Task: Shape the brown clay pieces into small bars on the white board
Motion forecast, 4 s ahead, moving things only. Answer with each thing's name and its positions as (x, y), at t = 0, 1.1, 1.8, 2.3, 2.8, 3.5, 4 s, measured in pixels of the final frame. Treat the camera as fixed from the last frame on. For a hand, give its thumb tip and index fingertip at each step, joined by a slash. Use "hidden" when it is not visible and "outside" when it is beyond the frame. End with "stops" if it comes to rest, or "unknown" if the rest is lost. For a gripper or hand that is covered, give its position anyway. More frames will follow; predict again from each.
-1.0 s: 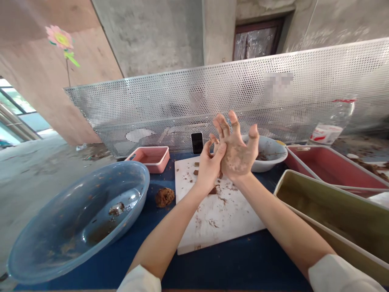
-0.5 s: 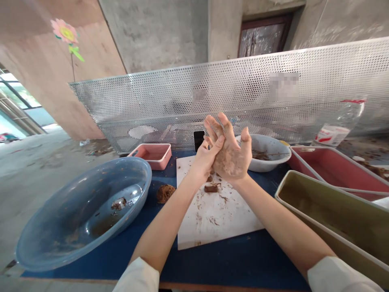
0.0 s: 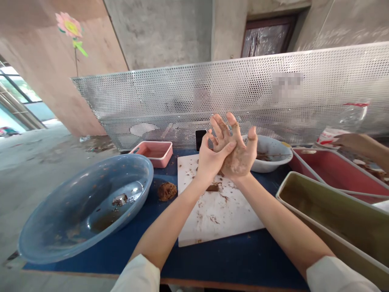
left hand: (236, 141)/(219, 132) (238, 153)/(227, 143) (233, 141)/(226, 146) (242, 161)/(234, 144) (230, 138)/(229, 152) (238, 145)/(231, 146) (236, 161)/(233, 147)
right hand: (259, 123)/(233, 115) (256, 122)/(229, 117) (246, 129)/(225, 120) (265, 119)/(238, 114) (248, 128)/(226, 121) (257, 126)/(233, 111) (256, 119)/(230, 114)

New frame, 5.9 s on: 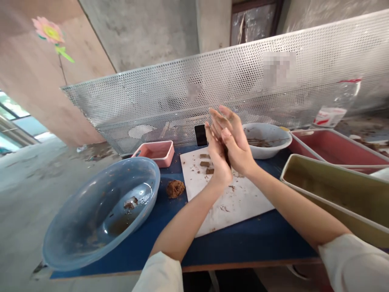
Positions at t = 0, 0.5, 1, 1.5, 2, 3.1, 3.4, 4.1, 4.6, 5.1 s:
left hand: (207, 132)/(210, 115) (292, 251)/(288, 251) (254, 255)/(250, 258) (257, 255)/(254, 258) (258, 257)/(254, 259) (255, 251)/(255, 258) (253, 250)/(254, 258) (253, 249)/(254, 258) (255, 250)/(255, 258) (256, 251)/(256, 258)

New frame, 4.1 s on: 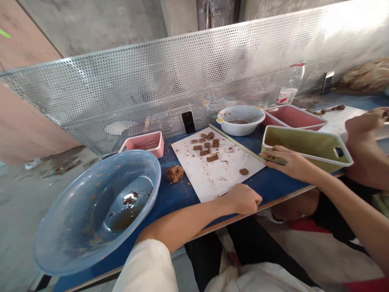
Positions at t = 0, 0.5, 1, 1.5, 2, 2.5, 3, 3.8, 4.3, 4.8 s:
small brown clay piece: (244, 171) (244, 171) (243, 172) (243, 173) (245, 172) (240, 174) (223, 173) stops
right hand: (265, 163)/(260, 157) (249, 173)/(245, 168) (244, 173)/(241, 173) (246, 175)/(241, 172) (246, 173)/(242, 172) (240, 175)/(238, 172) (227, 175)/(223, 169) (233, 177)/(221, 167) unknown

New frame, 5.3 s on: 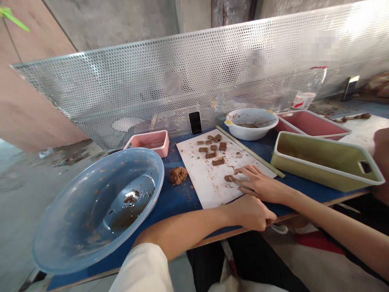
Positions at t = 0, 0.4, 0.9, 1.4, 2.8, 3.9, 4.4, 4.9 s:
right hand: (239, 187)/(228, 180) (236, 184)/(225, 178) (234, 185)/(223, 179) (228, 180)/(223, 177) (231, 179)/(227, 178) (226, 180)/(226, 178) (226, 181)/(219, 176) (227, 185)/(224, 181)

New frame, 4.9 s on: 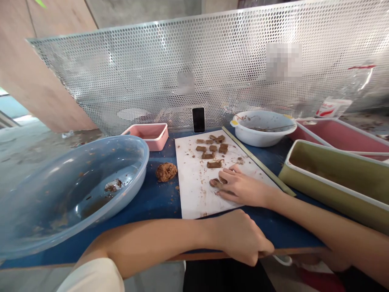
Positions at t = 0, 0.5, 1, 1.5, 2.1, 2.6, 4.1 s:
right hand: (218, 193)/(216, 188) (220, 190)/(214, 183) (221, 189)/(219, 186) (219, 192)/(213, 181) (216, 184)/(217, 182) stops

